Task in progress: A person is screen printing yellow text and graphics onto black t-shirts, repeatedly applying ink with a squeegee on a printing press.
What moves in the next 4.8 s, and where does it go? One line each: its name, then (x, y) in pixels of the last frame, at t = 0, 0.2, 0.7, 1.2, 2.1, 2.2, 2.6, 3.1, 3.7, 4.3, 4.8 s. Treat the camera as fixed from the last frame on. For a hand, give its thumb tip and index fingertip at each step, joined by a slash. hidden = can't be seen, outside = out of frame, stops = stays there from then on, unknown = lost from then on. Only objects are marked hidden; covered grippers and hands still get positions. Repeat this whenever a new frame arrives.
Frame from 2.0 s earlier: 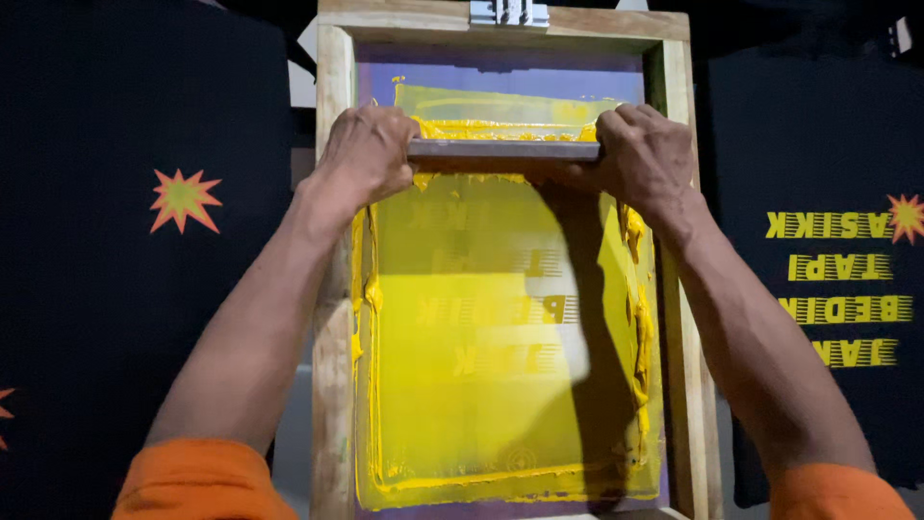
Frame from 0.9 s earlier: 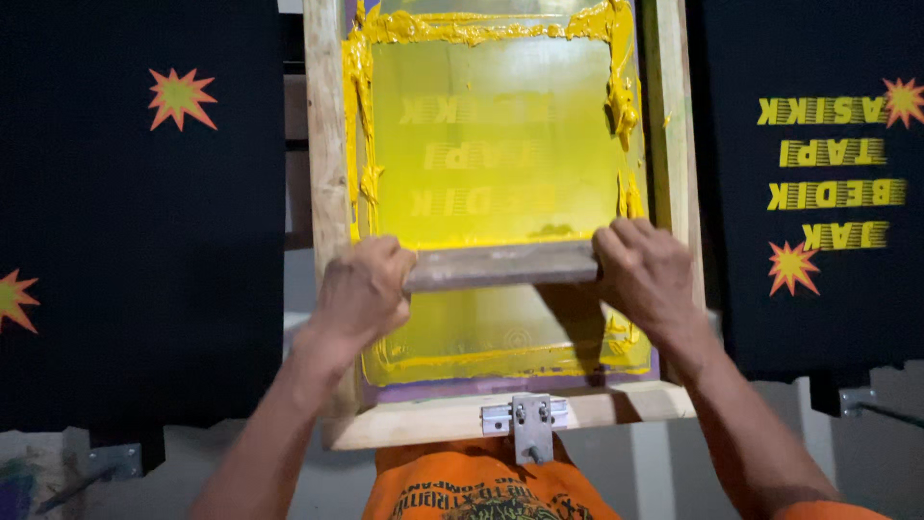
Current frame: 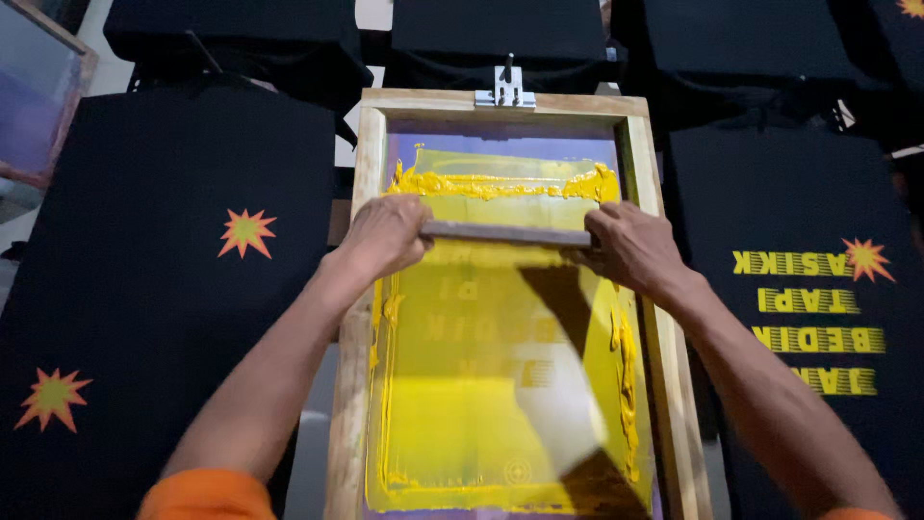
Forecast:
wooden squeegee: (508, 235) (494, 237) (503, 210) (500, 208) (509, 423) (509, 465) (502, 493) (523, 494) (523, 471) (532, 464) (531, 511)
left hand: (410, 248)/(416, 244) (408, 254)/(424, 235) (413, 227)/(417, 221) (407, 219)/(409, 219) (403, 454)/(411, 439) (404, 495)/(410, 482) (407, 513)/(413, 495) (353, 502)/(333, 465) (354, 500)/(355, 488) (341, 496)/(361, 509) (338, 495)/(357, 504)
right hand: (581, 263)/(601, 250) (575, 259)/(578, 255) (580, 234)/(591, 214) (554, 231)/(585, 211) (601, 435)/(608, 432) (609, 472)/(613, 472) (589, 502)/(582, 497) outside/(529, 509) (537, 481)/(528, 481) (548, 474)/(546, 481) outside

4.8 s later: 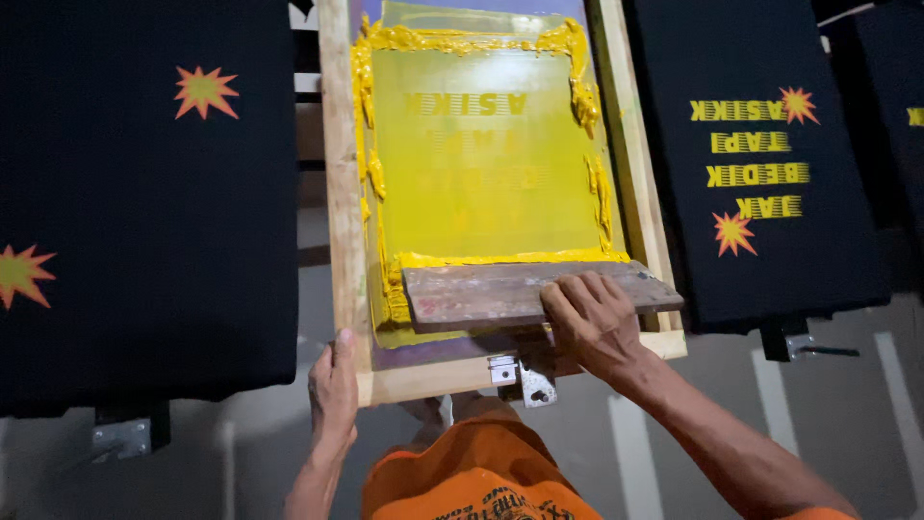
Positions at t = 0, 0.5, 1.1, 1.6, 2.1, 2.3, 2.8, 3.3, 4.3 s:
wooden squeegee: (537, 295) (529, 308) (563, 322) (575, 313) (557, 198) (544, 147) (509, 27) (501, 6) (519, 95)
wooden screen printing frame with yellow ink: (488, 170) (489, 165) (495, 167) (496, 177) (500, 175) (498, 181) (500, 188) (508, 188) (504, 171)
left hand: (344, 344)/(362, 357) (341, 345)/(361, 366) (344, 352)/(370, 361) (335, 360)/(361, 368) (336, 368)/(360, 397) (336, 369)/(359, 384) (329, 391)/(351, 390) (331, 382)/(356, 386) (343, 361)/(367, 376)
right hand: (552, 308)/(553, 305) (514, 352)/(536, 323) (570, 340)/(572, 328) (589, 325)/(592, 312) (579, 203)/(569, 199) (571, 157)/(553, 145) (532, 41)/(529, 25) (497, 23)/outside (535, 121)/(554, 104)

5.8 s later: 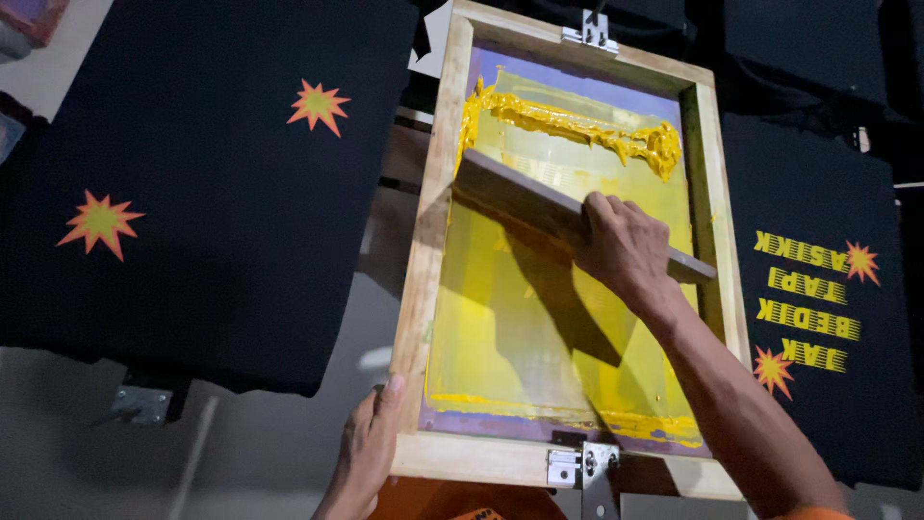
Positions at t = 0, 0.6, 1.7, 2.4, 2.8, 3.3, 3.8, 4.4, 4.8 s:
wooden squeegee: (577, 221) (556, 151) (674, 147) (592, 128) (601, 87) (627, 73) (586, 357) (546, 417) (562, 419)
wooden screen printing frame with yellow ink: (575, 243) (573, 257) (565, 255) (563, 252) (550, 249) (548, 245) (558, 242) (544, 247) (553, 254)
left hand: (396, 389)/(408, 424) (388, 395)/(401, 418) (376, 399)/(374, 393) (372, 399)/(384, 415) (368, 396)/(367, 390) (354, 385)/(369, 393) (373, 363)/(379, 382) (368, 359)/(380, 390) (378, 359)/(378, 385)
right hand: (579, 231)/(599, 229) (554, 161)/(571, 153) (657, 159)/(698, 136) (583, 150)/(611, 127) (613, 93)/(625, 86) (629, 111)/(674, 80) (599, 358)/(605, 359) (650, 422)/(672, 406) (711, 372)/(676, 393)

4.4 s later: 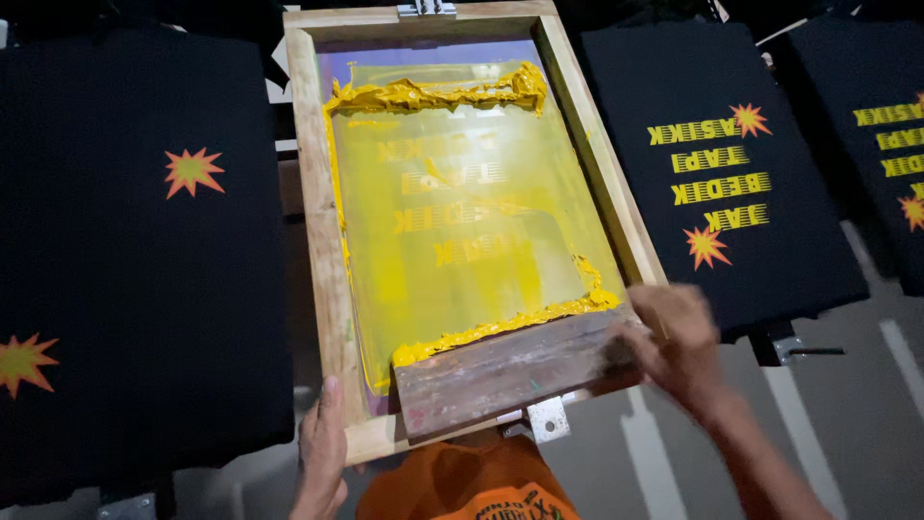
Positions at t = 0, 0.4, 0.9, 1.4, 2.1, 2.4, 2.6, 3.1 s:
wooden screen printing frame with yellow ink: (462, 217) (475, 220) (493, 217) (485, 210) (471, 198) (469, 195) (468, 188) (469, 208)
left hand: (334, 390)/(362, 416) (350, 388)/(365, 414) (369, 407)/(377, 415) (365, 410)/(370, 419) (338, 401)/(339, 428) (343, 400)/(336, 431) (346, 397)/(342, 427) (343, 395)/(343, 422)
right hand: (618, 331)/(629, 308) (667, 263)/(648, 298) (690, 270)/(686, 302) (681, 283)/(687, 291) (685, 265)/(677, 300) (690, 259)/(697, 292) (687, 264)/(698, 299) (678, 271)/(686, 312)

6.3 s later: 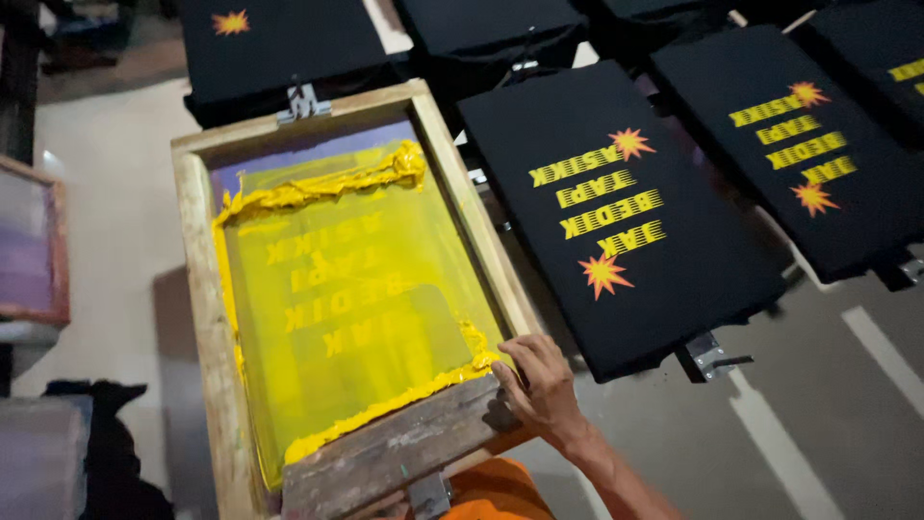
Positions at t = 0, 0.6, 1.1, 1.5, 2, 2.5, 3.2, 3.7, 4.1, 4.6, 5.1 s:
wooden squeegee: (404, 448) (421, 451) (436, 430) (403, 360) (344, 178) (344, 172) (359, 216) (341, 203) (339, 201) (339, 205) (333, 210)
right hand: (500, 372)/(504, 359) (499, 459)/(504, 414) (503, 421)/(492, 410) (464, 329)/(470, 323) (412, 165)/(403, 148) (395, 188)/(403, 174) (420, 206)/(411, 191) (403, 177)/(395, 169) (398, 175)/(391, 163) (403, 184)/(395, 171) (395, 187)/(389, 170)

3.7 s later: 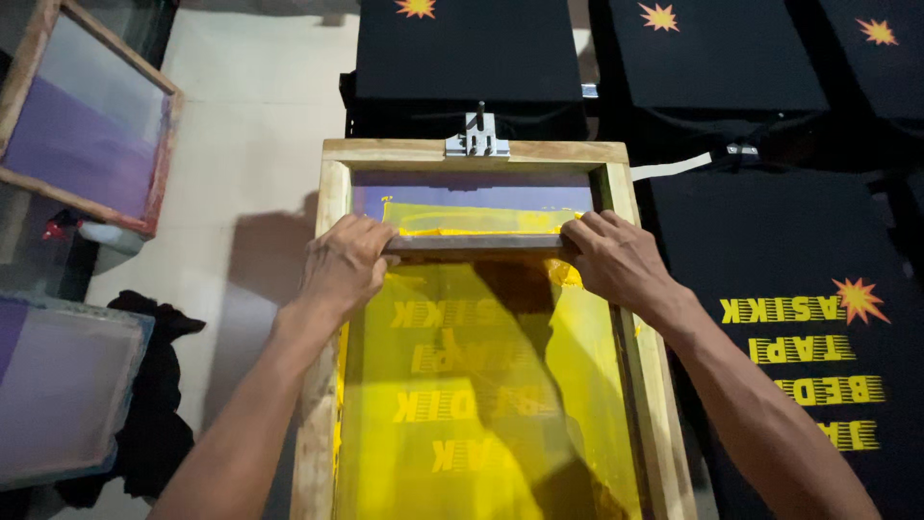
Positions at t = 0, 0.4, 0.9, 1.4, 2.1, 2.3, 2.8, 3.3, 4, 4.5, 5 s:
wooden squeegee: (478, 247) (476, 245) (475, 249) (465, 249) (471, 281) (471, 308) (486, 451) outside (476, 287) (478, 268) (478, 255)
left hand: (381, 270)/(394, 250) (381, 260)/(386, 247) (387, 272)/(392, 258) (367, 265)/(386, 261) (385, 300)/(379, 289) (384, 324)/(380, 314) (365, 475)/(386, 469) outside (381, 299)/(401, 282) (377, 289)/(386, 279) (394, 270)/(390, 258)
right hand: (576, 261)/(572, 250) (573, 258)/(571, 244) (573, 268)/(569, 251) (558, 264)/(560, 245) (541, 289)/(573, 277) (548, 311)/(576, 307) (585, 451)/(598, 450) outside (559, 302)/(563, 302) (567, 283)/(569, 269) (555, 265)/(575, 250)

